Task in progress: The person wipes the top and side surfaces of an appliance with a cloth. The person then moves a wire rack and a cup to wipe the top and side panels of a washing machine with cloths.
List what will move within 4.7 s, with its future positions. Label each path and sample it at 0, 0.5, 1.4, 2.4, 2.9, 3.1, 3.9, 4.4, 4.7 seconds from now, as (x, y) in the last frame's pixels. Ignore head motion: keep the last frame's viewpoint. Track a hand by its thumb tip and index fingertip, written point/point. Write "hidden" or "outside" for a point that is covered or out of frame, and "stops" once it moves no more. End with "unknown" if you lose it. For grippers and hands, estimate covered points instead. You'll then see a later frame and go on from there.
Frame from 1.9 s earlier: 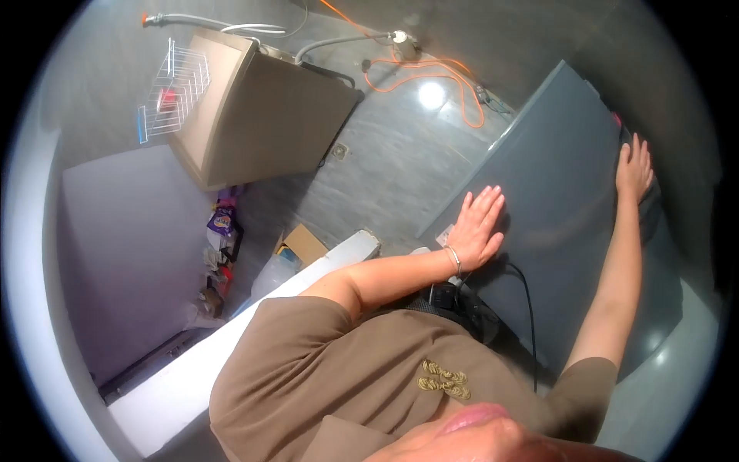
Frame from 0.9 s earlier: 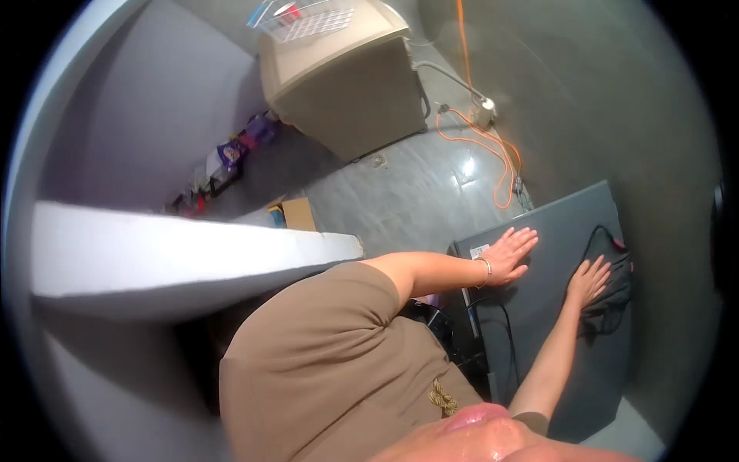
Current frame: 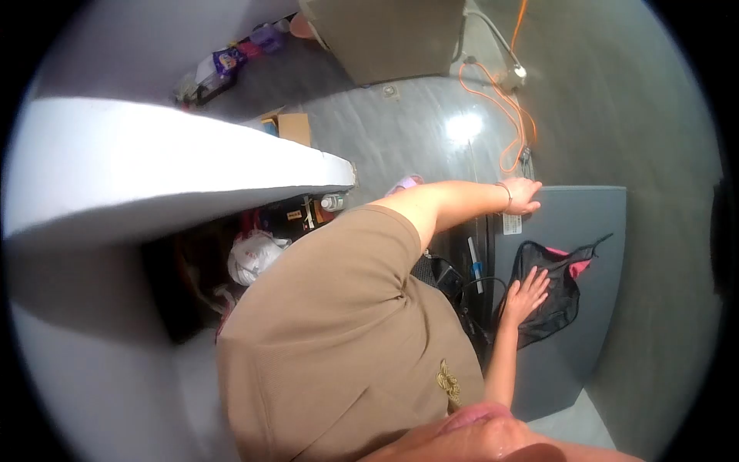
pink and dark gray cleaning cloth: (547, 289) (581, 280) (548, 265) (590, 231) (564, 217) (561, 219) (555, 305) (558, 299) (570, 328)
left hand: (536, 208)/(539, 184) (546, 162)/(548, 182) (471, 119)/(468, 133) (413, 104)/(411, 115) (398, 104)/(397, 116) (402, 104)/(400, 116) (407, 112)/(403, 123) (517, 154)/(514, 158) (566, 234)/(586, 221)
right hand: (519, 281)/(536, 267) (565, 239)/(584, 230) (500, 239)/(519, 220) (565, 186)/(565, 194) (519, 186)/(519, 198) (515, 200)/(520, 193) (543, 273)/(559, 277) (542, 261)/(557, 251) (582, 297)/(592, 295)

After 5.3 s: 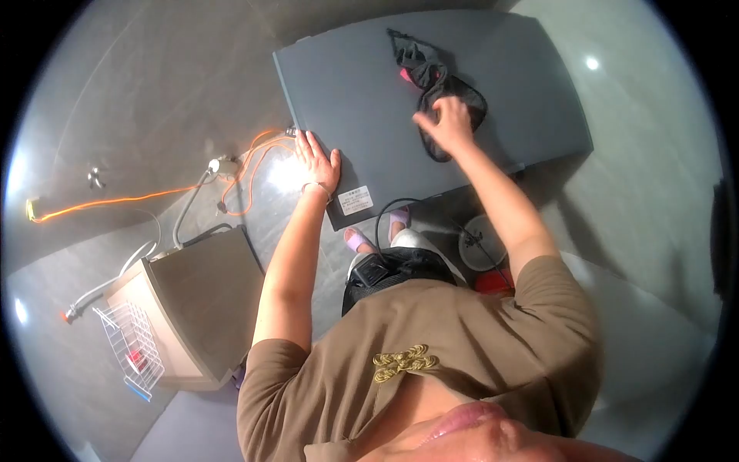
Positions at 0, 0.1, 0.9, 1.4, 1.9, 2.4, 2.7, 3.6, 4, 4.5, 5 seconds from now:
pink and dark gray cleaning cloth: (441, 95) (443, 95) (437, 84) (418, 92) (347, 109) (314, 63) (319, 57) (464, 30) (479, 55) (497, 126) (501, 138)
right hand: (423, 114)/(439, 104) (423, 116)/(434, 109) (493, 48)/(492, 48) (406, 86)/(419, 64) (330, 123)/(311, 105) (286, 61)/(282, 47) (307, 48)/(304, 38) (451, 10)/(460, 6) (476, 51)/(482, 38) (496, 122)/(506, 108) (501, 136)/(519, 127)

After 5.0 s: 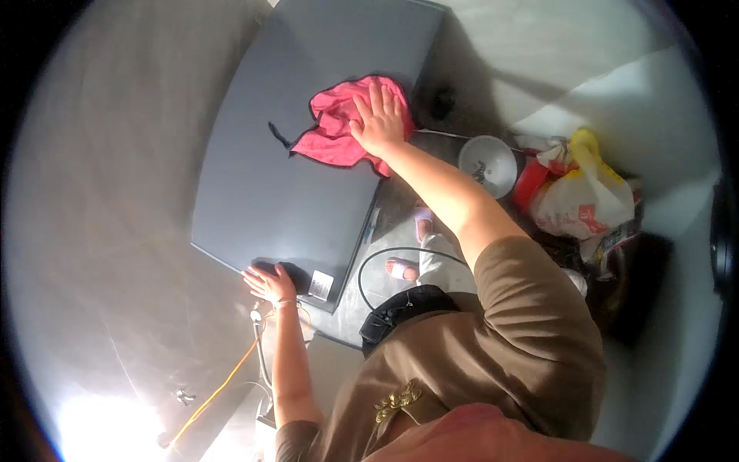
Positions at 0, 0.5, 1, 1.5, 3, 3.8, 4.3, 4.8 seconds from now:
pink and dark gray cleaning cloth: (356, 122) (382, 50) (412, 25) (395, 77) (396, 63) (373, 142) (366, 158) (367, 139)
left hand: (275, 265)/(247, 268) (301, 193)/(273, 181) (307, 161)/(280, 150) unknown
right hand: (353, 121)/(356, 95) (376, 44)/(382, 24) (412, 18)/(425, 5) (398, 82)/(420, 74) (410, 58)/(425, 52) (370, 147)/(387, 131) (367, 159)/(375, 145) (366, 134)/(375, 124)

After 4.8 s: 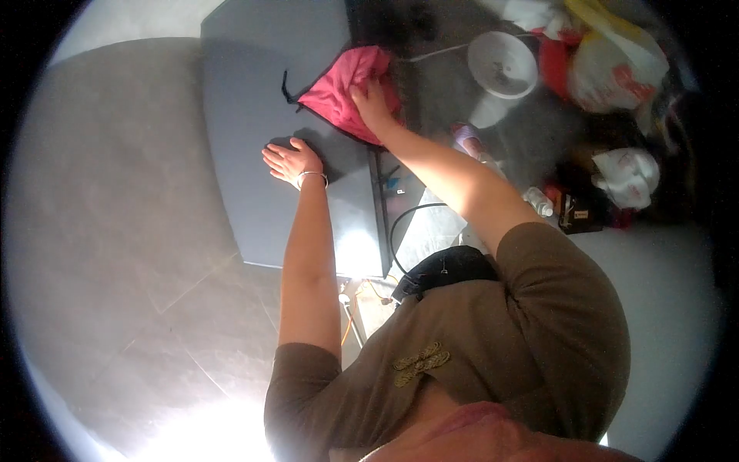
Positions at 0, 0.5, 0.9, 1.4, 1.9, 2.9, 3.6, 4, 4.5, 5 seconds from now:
pink and dark gray cleaning cloth: (353, 92) (366, 137) (365, 144) (363, 154) (358, 202) (348, 228) (355, 235) (356, 219) (361, 184) (362, 166)
right hand: (348, 87)/(358, 73) (354, 146)/(375, 120) (367, 138)/(374, 122) (361, 161)/(369, 143) (363, 231)/(346, 216) (296, 244)/(293, 243) (307, 207)/(288, 195) unknown

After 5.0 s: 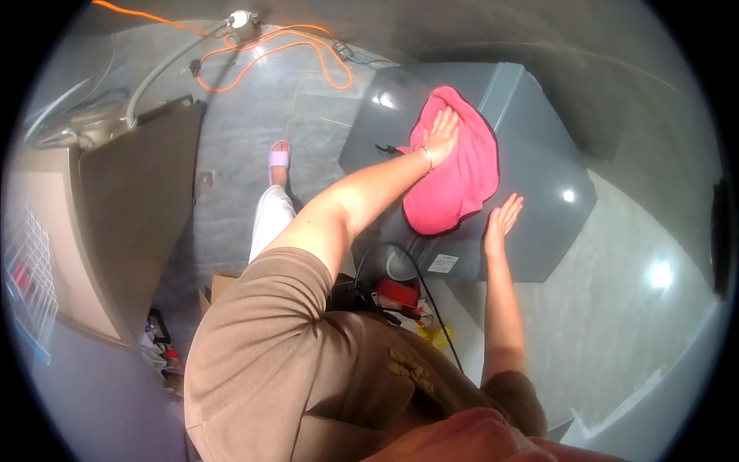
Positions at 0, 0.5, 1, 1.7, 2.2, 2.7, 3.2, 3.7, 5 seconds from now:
pink and dark gray cleaning cloth: (450, 162) (417, 155) (463, 104) (414, 113) (415, 141) (427, 102) (395, 143) (401, 183) (518, 80)
left hand: (458, 130)/(455, 112) (422, 138)/(424, 121) (483, 109)/(478, 95) (433, 101)/(421, 80) (466, 109)/(437, 109) (452, 97)/(439, 85) (423, 133)/(410, 120) (458, 166)/(446, 149) (566, 80)/(569, 70)
right hand: (496, 209)/(515, 195) (512, 206)/(536, 194) (525, 203)/(548, 190) (533, 205)/(559, 191) (539, 205)/(564, 190) (541, 204)/(568, 191) (544, 202)/(572, 188) (547, 202)/(574, 187) unknown

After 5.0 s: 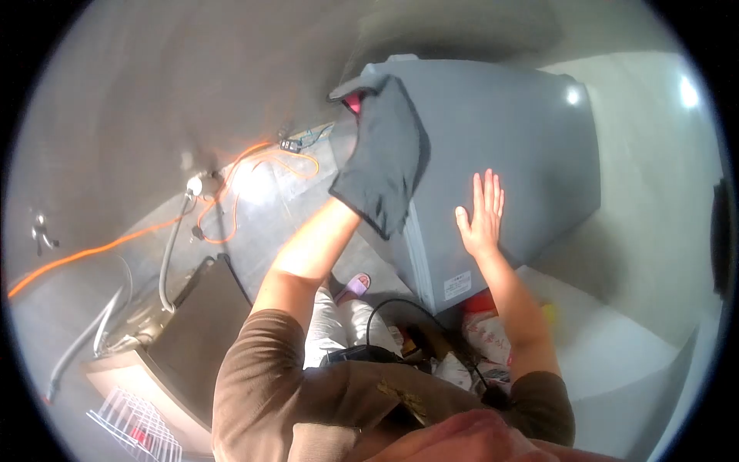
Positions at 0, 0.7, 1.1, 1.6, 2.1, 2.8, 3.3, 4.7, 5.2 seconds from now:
pink and dark gray cleaning cloth: (381, 150) (410, 107) (428, 166) (460, 243) (514, 301) (498, 340) (422, 274) (414, 236) (476, 214)
left hand: (412, 119)/(410, 105) (448, 111)/(441, 87) (458, 202)/(465, 167) (467, 248)/(481, 213) (526, 310)/(548, 290) (520, 240)/(535, 234) (526, 241)/(542, 228) (535, 252)/(547, 237) (535, 246)/(546, 226)

